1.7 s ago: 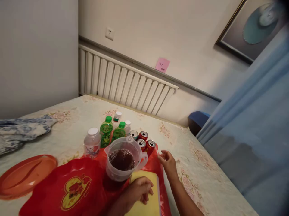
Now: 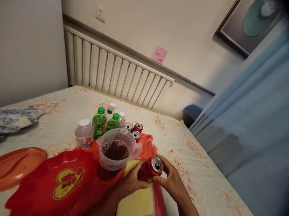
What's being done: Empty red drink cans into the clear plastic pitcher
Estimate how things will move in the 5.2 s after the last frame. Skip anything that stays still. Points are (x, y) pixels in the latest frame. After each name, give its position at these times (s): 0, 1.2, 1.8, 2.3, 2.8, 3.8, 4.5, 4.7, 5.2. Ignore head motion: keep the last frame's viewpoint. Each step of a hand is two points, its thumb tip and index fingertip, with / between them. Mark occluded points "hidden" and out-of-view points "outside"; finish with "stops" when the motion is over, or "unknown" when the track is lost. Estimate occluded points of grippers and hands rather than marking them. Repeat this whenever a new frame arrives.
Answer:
red drink can: (151, 169) (151, 171) (151, 173) (147, 174) (140, 179) (135, 185) (133, 192) (133, 194) (134, 199)
clear plastic pitcher: (116, 155) (116, 155) (116, 155) (116, 155) (116, 155) (116, 155) (113, 155) (110, 155) (121, 146)
left hand: (148, 187)/(151, 162) (147, 187)/(150, 165) (147, 189)/(150, 165) (145, 192)/(148, 164) (141, 197)/(144, 167) (133, 210)/(137, 172) outside/(137, 180) outside/(136, 181) outside/(138, 183)
right hand: (154, 177)/(156, 156) (154, 180)/(154, 164) (153, 181)/(153, 166) (149, 186)/(149, 166) (143, 190)/(143, 169) (144, 147)/(139, 145) (135, 145)/(136, 156) (132, 144)/(134, 155) (144, 136)/(149, 145)

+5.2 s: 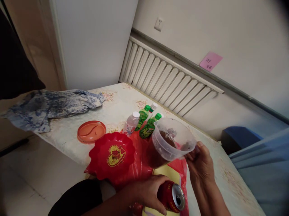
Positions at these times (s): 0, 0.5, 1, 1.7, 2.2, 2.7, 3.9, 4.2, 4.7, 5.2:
red drink can: (171, 196) (169, 182) (165, 166) stops
clear plastic pitcher: (170, 143) (212, 161) (226, 203) (215, 201) (209, 196) (207, 195) stops
left hand: outside/(173, 184) (164, 201)/(171, 172) (163, 181)/(167, 158) (165, 178)/(168, 157) stops
right hand: (196, 142)/(199, 153) (255, 156)/(267, 174) (273, 192)/outside (251, 190)/outside (243, 186)/(257, 211) (240, 183)/(252, 208) (237, 182)/(251, 207) (235, 182)/(250, 206) stops

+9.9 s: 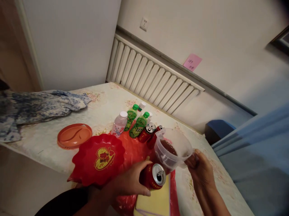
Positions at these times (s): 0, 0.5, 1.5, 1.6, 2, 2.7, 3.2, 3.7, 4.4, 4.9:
red drink can: (153, 176) (156, 188) (166, 178) (167, 177) (171, 174) (187, 166) (185, 154) (184, 154) (183, 153) (182, 151)
clear plastic pitcher: (171, 152) (149, 143) stops
left hand: (148, 196)/(155, 165) (149, 215)/(157, 177) (163, 197)/(166, 170) (164, 194)/(168, 169) (167, 191)/(171, 168) (167, 180)/(166, 165) (166, 178)/(166, 167) (166, 178)/(166, 167) (166, 180)/(166, 168) (164, 181)/(165, 169)
right hand: (194, 149)/(198, 161) (171, 140)/(171, 149) (179, 174)/(176, 169) (177, 184)/(174, 172) (167, 185)/(170, 170) (186, 169)/(189, 163) (184, 156)/(187, 152) (180, 158)/(184, 156) (178, 157)/(181, 155) (178, 157)/(180, 154)

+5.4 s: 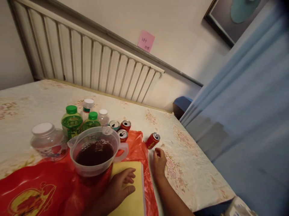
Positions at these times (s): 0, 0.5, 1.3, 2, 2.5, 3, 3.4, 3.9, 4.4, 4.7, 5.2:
left hand: (131, 188)/(135, 171) (130, 188)/(136, 171) (130, 187)/(135, 172) (130, 188)/(135, 172) (130, 188)/(135, 173) (130, 189)/(135, 173) (130, 189)/(135, 173) (130, 189)/(135, 173) (130, 190)/(135, 174) (130, 190)/(135, 174) (129, 193)/(136, 177)
right hand: (155, 151)/(154, 148) (143, 152)/(141, 152) (144, 148)/(144, 149) (144, 147)/(141, 148) (144, 146)/(142, 147) (139, 144)/(141, 148) (137, 144)/(139, 142) (143, 148)/(140, 145) (139, 154)/(134, 150) (138, 150)/(133, 148) (130, 146)/(133, 138)

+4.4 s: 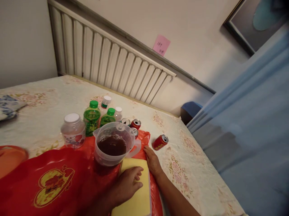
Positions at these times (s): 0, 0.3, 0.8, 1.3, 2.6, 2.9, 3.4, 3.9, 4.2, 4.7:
right hand: (147, 153)/(142, 149) (145, 149)/(141, 147) (138, 144)/(141, 137) (137, 141)/(142, 134) (137, 136)/(143, 131) (137, 135)/(142, 130) (136, 139)/(141, 133) (136, 136)/(141, 130) (147, 143)/(146, 135) (151, 170)/(148, 159)

